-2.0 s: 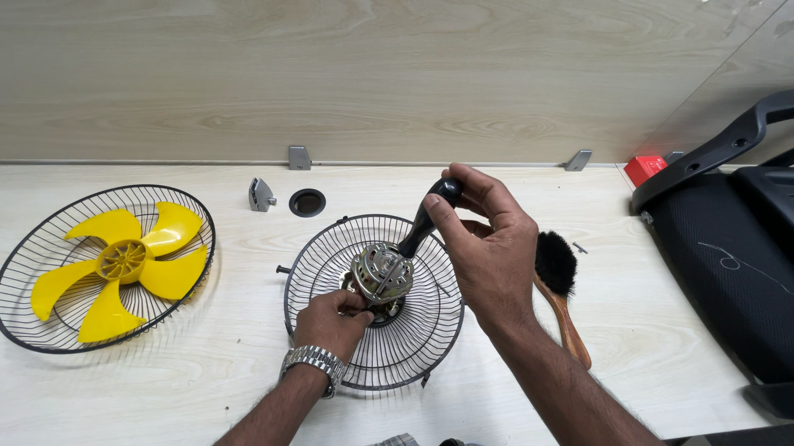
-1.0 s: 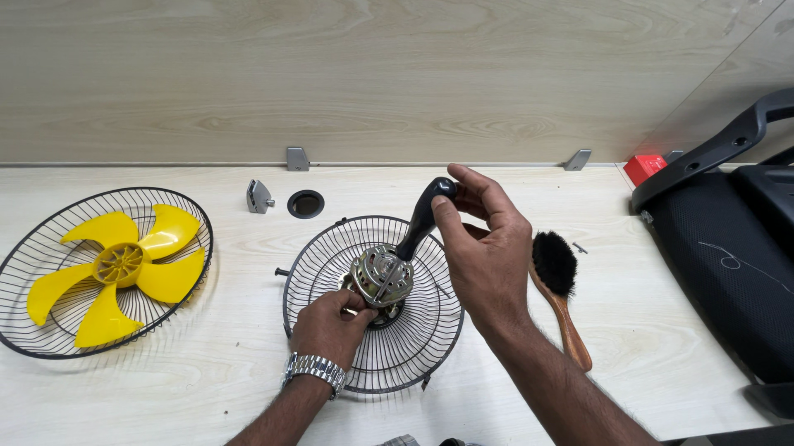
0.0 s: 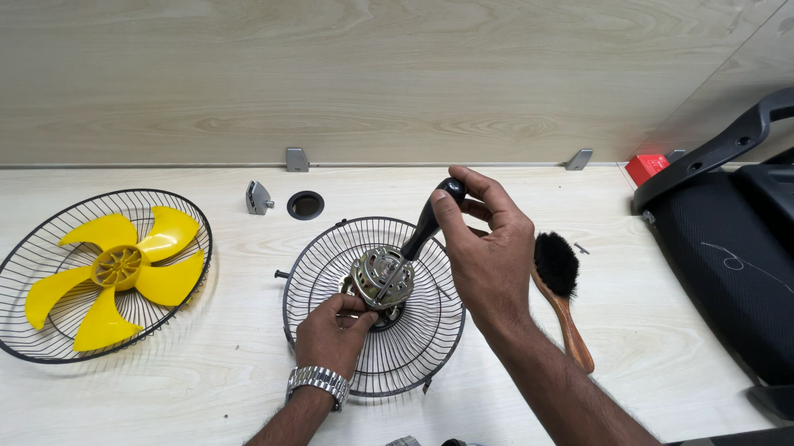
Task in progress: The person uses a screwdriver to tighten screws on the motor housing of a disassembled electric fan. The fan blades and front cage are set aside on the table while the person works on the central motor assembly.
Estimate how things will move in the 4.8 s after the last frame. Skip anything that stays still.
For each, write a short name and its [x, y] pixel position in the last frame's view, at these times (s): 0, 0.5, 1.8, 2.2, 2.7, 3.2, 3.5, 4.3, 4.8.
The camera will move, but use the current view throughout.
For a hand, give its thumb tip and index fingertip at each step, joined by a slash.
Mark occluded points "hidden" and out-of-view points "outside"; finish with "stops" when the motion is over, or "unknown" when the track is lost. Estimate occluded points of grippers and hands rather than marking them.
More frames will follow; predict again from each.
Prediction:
left hand: [370, 320]/[363, 312] [374, 318]/[364, 311] [376, 322]/[363, 316] [373, 322]/[364, 314] [376, 320]/[367, 316] [373, 303]/[371, 307] [366, 302]/[370, 308] stops
right hand: [442, 199]/[453, 173] [442, 203]/[456, 174] [443, 208]/[457, 176] [436, 222]/[463, 180] [437, 221]/[458, 180] [437, 220]/[459, 178] [433, 219]/[454, 188] [439, 212]/[451, 188] [450, 206]/[457, 178]

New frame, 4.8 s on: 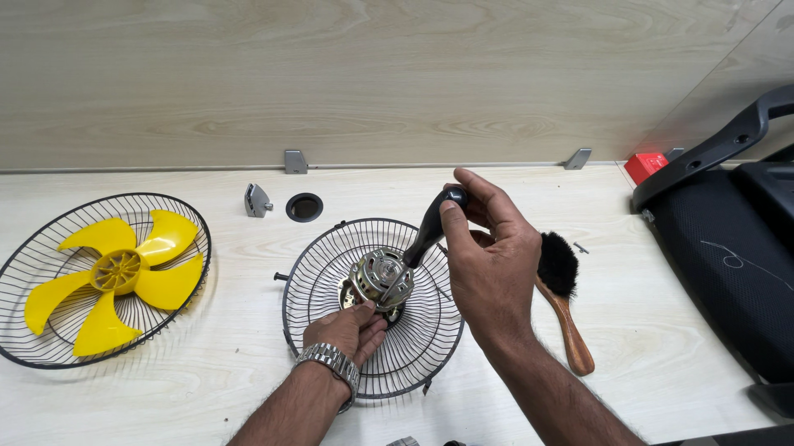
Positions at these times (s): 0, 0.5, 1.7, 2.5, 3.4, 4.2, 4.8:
left hand: [367, 306]/[371, 310] [367, 307]/[372, 310] [367, 306]/[371, 310] [366, 305]/[371, 309] [368, 305]/[371, 309] [367, 296]/[366, 306] [371, 277]/[368, 304]
right hand: [449, 207]/[456, 180] [447, 208]/[450, 182] [455, 211]/[455, 181] [446, 211]/[450, 179] [431, 222]/[441, 177] [436, 234]/[457, 185] [426, 238]/[444, 192]

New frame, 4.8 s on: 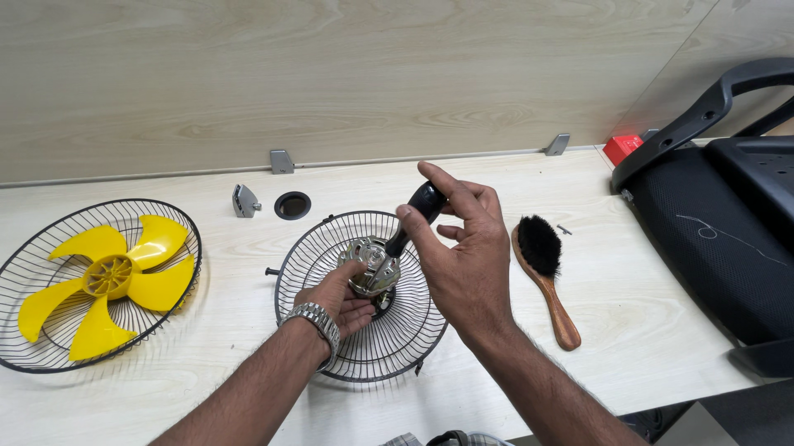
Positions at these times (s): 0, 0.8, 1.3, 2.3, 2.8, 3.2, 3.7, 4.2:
left hand: [360, 264]/[359, 292] [361, 257]/[365, 291] [361, 258]/[363, 293] [363, 259]/[364, 294] [332, 294]/[362, 296] [351, 298]/[361, 299] stops
right hand: [407, 217]/[423, 174] [419, 206]/[430, 170] [424, 202]/[433, 161] [423, 206]/[431, 175] [434, 210]/[442, 175] [431, 210]/[433, 174] [425, 214]/[451, 179] [416, 208]/[431, 175]

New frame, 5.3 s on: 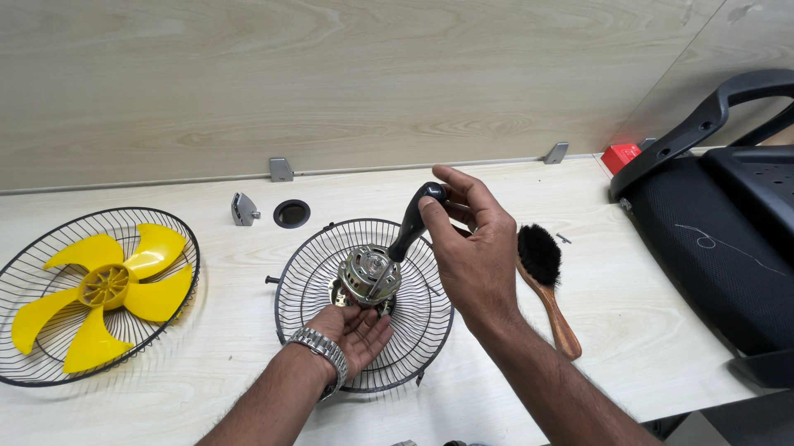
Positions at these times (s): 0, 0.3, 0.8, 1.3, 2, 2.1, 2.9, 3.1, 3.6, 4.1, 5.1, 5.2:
right hand: [424, 206]/[436, 174] [422, 208]/[433, 179] [426, 207]/[439, 173] [427, 199]/[437, 164] [423, 206]/[432, 176] [428, 200]/[439, 169] [429, 199]/[433, 169] [421, 200]/[428, 177] [417, 203]/[425, 180] [429, 201]/[429, 180] [436, 192]/[429, 171] [423, 192]/[425, 174]

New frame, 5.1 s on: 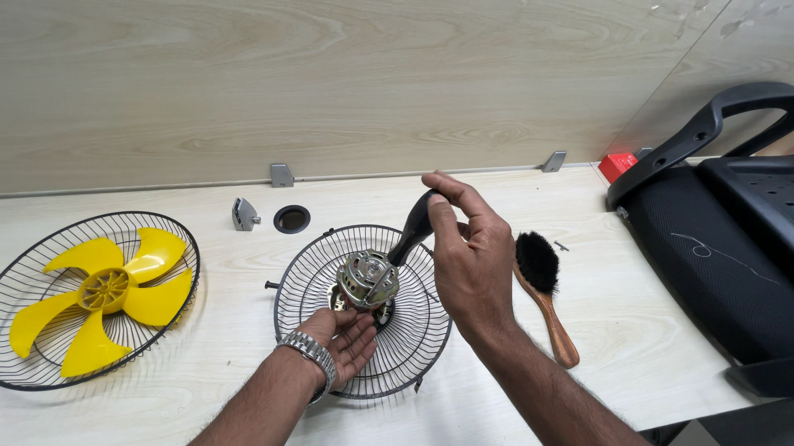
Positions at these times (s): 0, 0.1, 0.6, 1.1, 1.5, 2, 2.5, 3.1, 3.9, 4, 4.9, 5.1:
right hand: [434, 203]/[426, 182] [421, 203]/[422, 185] [421, 208]/[421, 185] [432, 204]/[433, 176] [421, 206]/[427, 177] [424, 208]/[430, 177] [414, 212]/[422, 185] [414, 213]/[420, 182] [414, 213]/[423, 181] [419, 210]/[427, 177] [424, 207]/[434, 174] [416, 213]/[428, 185]

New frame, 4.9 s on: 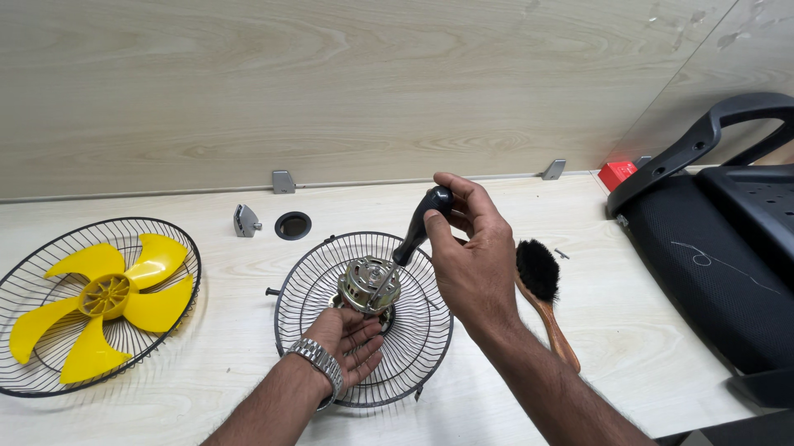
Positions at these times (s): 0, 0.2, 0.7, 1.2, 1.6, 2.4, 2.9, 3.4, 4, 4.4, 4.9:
black-handled screwdriver: [406, 250] [407, 253] [405, 254] [406, 255] [407, 253] [406, 248] [405, 247] [425, 240] [420, 287] [444, 343] [427, 245]
right hand: [427, 211]/[438, 180] [419, 217]/[432, 190] [424, 217]/[433, 184] [425, 215]/[433, 182] [426, 211]/[433, 183] [412, 219]/[431, 178] [431, 211]/[436, 180] [452, 200]/[460, 168] [432, 224]/[422, 205] [403, 270]/[388, 267] [445, 194]/[461, 175]

